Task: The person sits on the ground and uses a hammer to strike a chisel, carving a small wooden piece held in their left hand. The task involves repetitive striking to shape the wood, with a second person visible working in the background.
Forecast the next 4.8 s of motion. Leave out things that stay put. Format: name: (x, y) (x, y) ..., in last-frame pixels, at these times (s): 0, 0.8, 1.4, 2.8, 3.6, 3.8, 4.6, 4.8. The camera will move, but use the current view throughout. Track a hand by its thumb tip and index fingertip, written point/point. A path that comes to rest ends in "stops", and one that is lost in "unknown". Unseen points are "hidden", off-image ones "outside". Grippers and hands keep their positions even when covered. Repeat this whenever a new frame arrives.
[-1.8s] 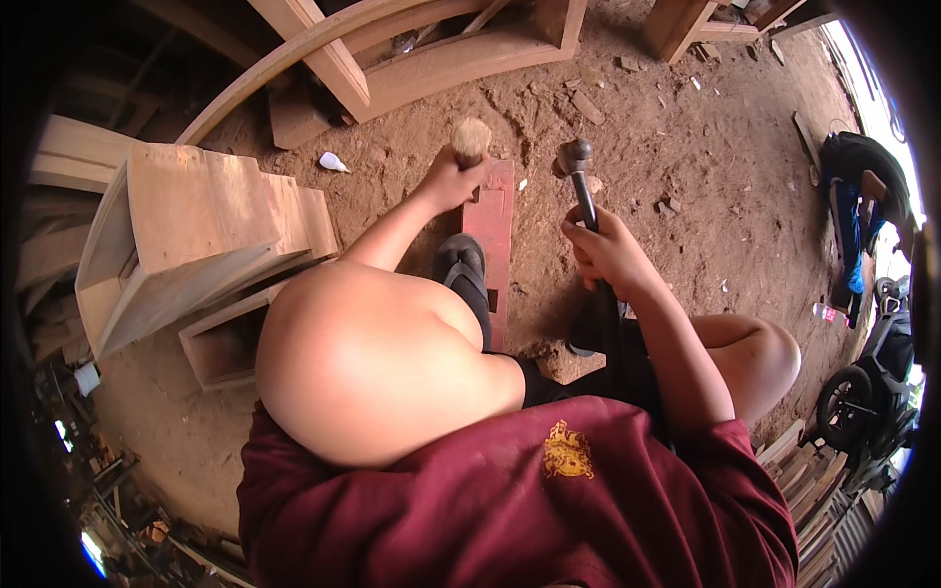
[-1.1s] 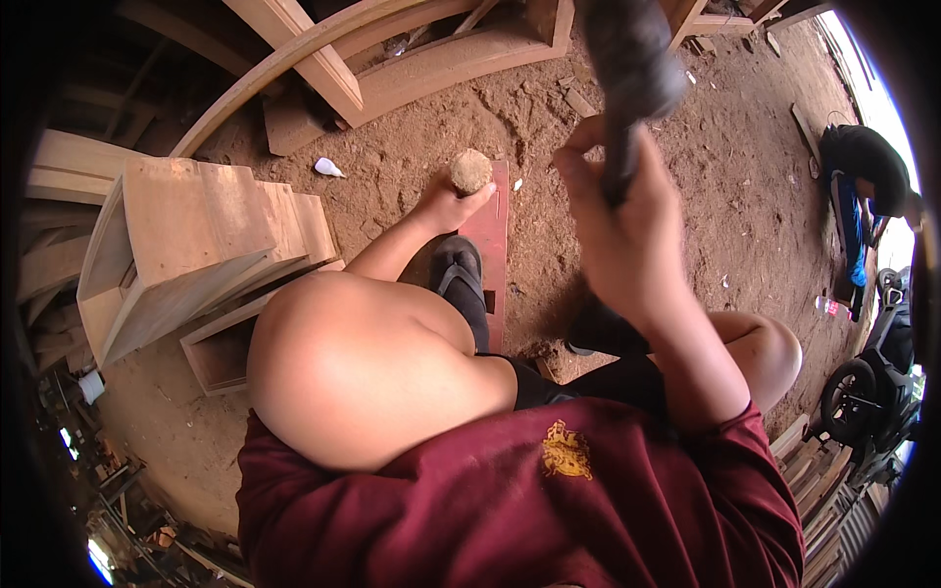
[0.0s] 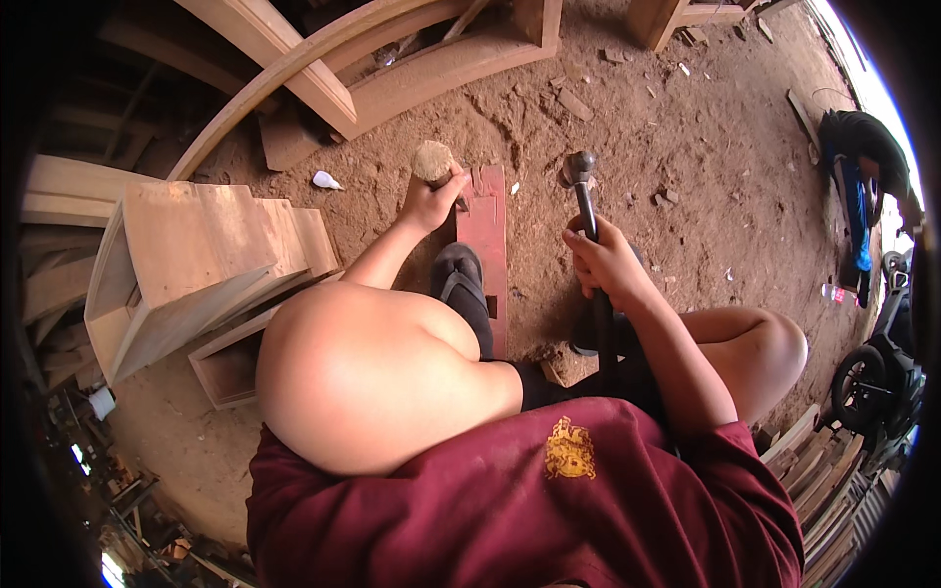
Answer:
ball-peen hammer with black handle: (587, 210) (588, 140) (587, 209) (544, 181) (539, 134) (546, 186) (604, 98) (548, 132)
chisel with mushroomed wooden handle: (437, 171) (475, 189) (445, 166) (476, 177) (468, 164) (477, 170) (454, 176) (477, 179)
left hand: (464, 175)/(457, 181) (493, 193)/(488, 194) (473, 171)/(469, 175) (492, 180)/(488, 184) (489, 172)/(485, 173) (496, 174)/(493, 169) (481, 180)/(475, 187) (493, 183)/(490, 181)
right hand: (568, 234)/(572, 237) (558, 180)/(570, 170) (567, 233)/(573, 238) (548, 202)/(552, 193) (536, 159)/(539, 148) (543, 205)/(549, 200) (557, 143)/(562, 136) (538, 174)/(545, 160)

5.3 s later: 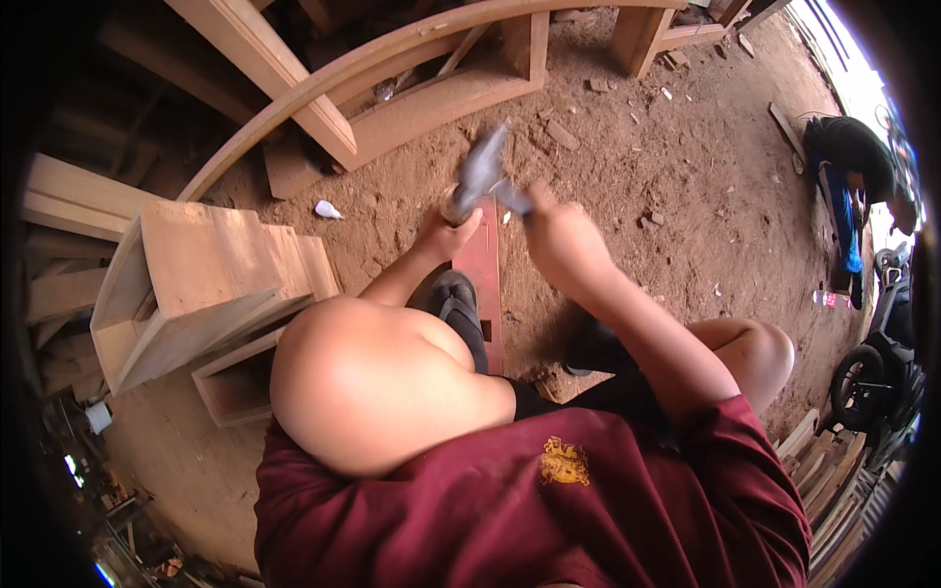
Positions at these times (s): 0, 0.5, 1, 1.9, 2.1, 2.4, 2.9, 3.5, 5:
ball-peen hammer with black handle: (512, 197) (568, 222) (560, 218) (490, 191) (465, 238) (466, 211) (515, 231) (564, 243) (576, 228)
chisel with mushroomed wooden handle: (456, 207) (443, 215) (438, 219) (435, 230) (436, 219) (440, 226) (465, 220) (421, 221) (409, 224)
left hand: (482, 215)/(482, 209) (467, 219)/(463, 229) (462, 218)/(457, 224) (468, 222)/(462, 227) (458, 212)/(454, 215) (481, 221)/(475, 223) (485, 224)/(482, 218) (451, 218)/(446, 223) (434, 218)/(431, 224)
right hand: (537, 209)/(537, 195) (553, 245)/(556, 246) (543, 246)/(547, 247) (491, 230)/(505, 209) (492, 252)/(495, 237) (498, 233)/(496, 214) (528, 259)/(538, 250) (552, 266)/(556, 269) (560, 247)/(564, 256)

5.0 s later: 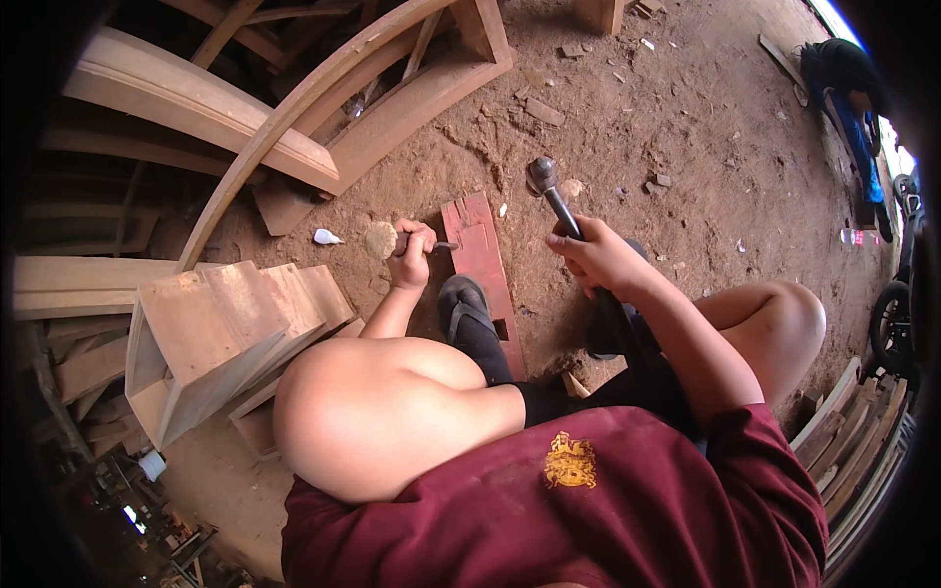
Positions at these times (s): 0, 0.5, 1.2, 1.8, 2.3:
ball-peen hammer with black handle: (565, 216) (560, 221) (552, 220) (468, 241) (484, 209)
chisel with mushroomed wooden handle: (397, 243) (400, 243) (406, 246) (437, 248) (445, 240)
left hand: (421, 231)/(419, 238) (426, 234)/(423, 238) (434, 238)/(431, 242) (466, 238)/(464, 242) (469, 235)/(467, 241)
right hand: (550, 239)/(558, 247) (546, 245)/(550, 252) (541, 247)/(547, 253) (497, 235)/(498, 217) (499, 228)/(503, 213)

